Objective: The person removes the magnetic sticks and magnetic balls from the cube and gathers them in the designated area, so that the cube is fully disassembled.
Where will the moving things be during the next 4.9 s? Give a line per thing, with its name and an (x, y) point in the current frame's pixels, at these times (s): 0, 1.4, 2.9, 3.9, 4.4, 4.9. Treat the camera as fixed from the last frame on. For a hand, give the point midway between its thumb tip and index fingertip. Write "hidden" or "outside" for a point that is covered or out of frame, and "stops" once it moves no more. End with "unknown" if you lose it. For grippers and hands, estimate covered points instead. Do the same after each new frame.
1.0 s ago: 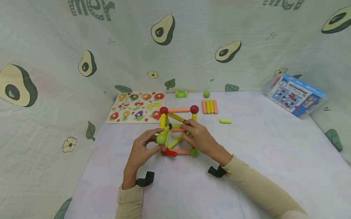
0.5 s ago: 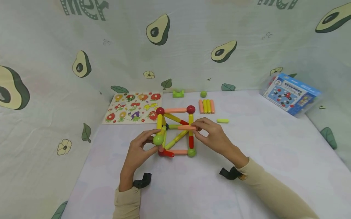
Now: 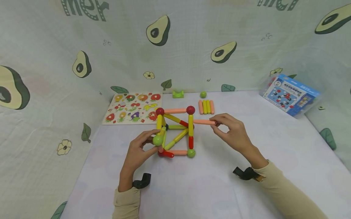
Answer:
long pink magnetic stick: (205, 122) (218, 104) (215, 107) stops
short red magnetic stick: (168, 154) (168, 154) (167, 154) (204, 135) (223, 125) (222, 124)
right hand: (213, 125) (223, 106) (174, 156) (209, 138) (228, 127) (229, 125)

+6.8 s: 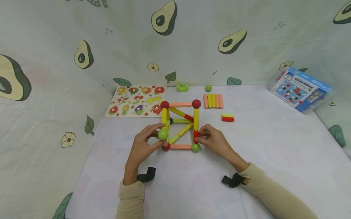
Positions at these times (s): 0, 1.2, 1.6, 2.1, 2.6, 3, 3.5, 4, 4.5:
short red magnetic stick: (196, 137) (204, 131) (222, 122) (229, 122) stops
long yellow magnetic stick: (196, 120) (196, 120) (196, 120) (196, 120) (196, 120) (196, 120) (196, 119) (201, 126) (225, 107)
right hand: (199, 138) (205, 134) (223, 125) (231, 125) (231, 125) (227, 124) (199, 124) (204, 129) (228, 110)

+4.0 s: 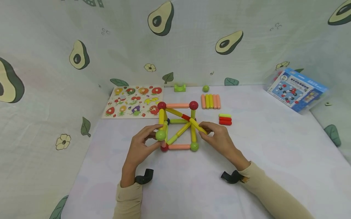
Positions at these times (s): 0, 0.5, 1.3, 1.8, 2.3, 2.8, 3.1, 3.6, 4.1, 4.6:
long yellow magnetic stick: (198, 127) (222, 108) (225, 99) (222, 101) stops
red magnetic ball: (194, 105) (194, 105) (194, 105) (194, 105) (194, 105) (193, 106) (194, 106) (196, 108) (198, 108) (208, 102)
right hand: (202, 130) (225, 111) (228, 101) (224, 103) (205, 103) (192, 108) (192, 108) (192, 110) (193, 110) (205, 102)

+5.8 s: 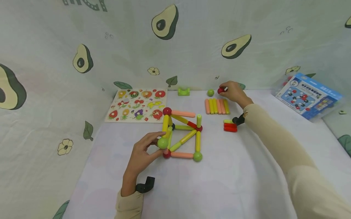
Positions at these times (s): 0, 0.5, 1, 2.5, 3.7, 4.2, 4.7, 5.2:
long light green magnetic stick: (199, 121) (199, 121) (199, 121) (208, 130) (235, 103) (231, 106) stops
right hand: (222, 91) (220, 91) (210, 98) (210, 131) (241, 104) (237, 110) (230, 110) (189, 113)

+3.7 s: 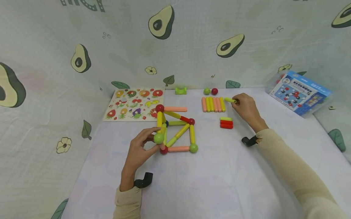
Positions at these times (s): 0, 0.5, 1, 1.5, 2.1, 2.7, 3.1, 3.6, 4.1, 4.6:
long pink magnetic stick: (175, 109) (175, 109) (175, 109) (176, 109) (187, 115) (215, 106) (229, 101) (238, 99) (235, 101) (232, 103)
right hand: (236, 102) (232, 107) (226, 107) (186, 110) (195, 115) (223, 106) (236, 101) (245, 100) (241, 102) (236, 107)

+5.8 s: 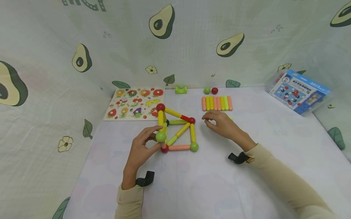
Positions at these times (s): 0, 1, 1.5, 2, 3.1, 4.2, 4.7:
green magnetic ball: (161, 137) (161, 137) (161, 136) (162, 137) (169, 131) (220, 92) (223, 87)
right hand: (206, 121) (163, 145) (159, 141) (161, 140) (170, 134) (222, 92) (226, 87)

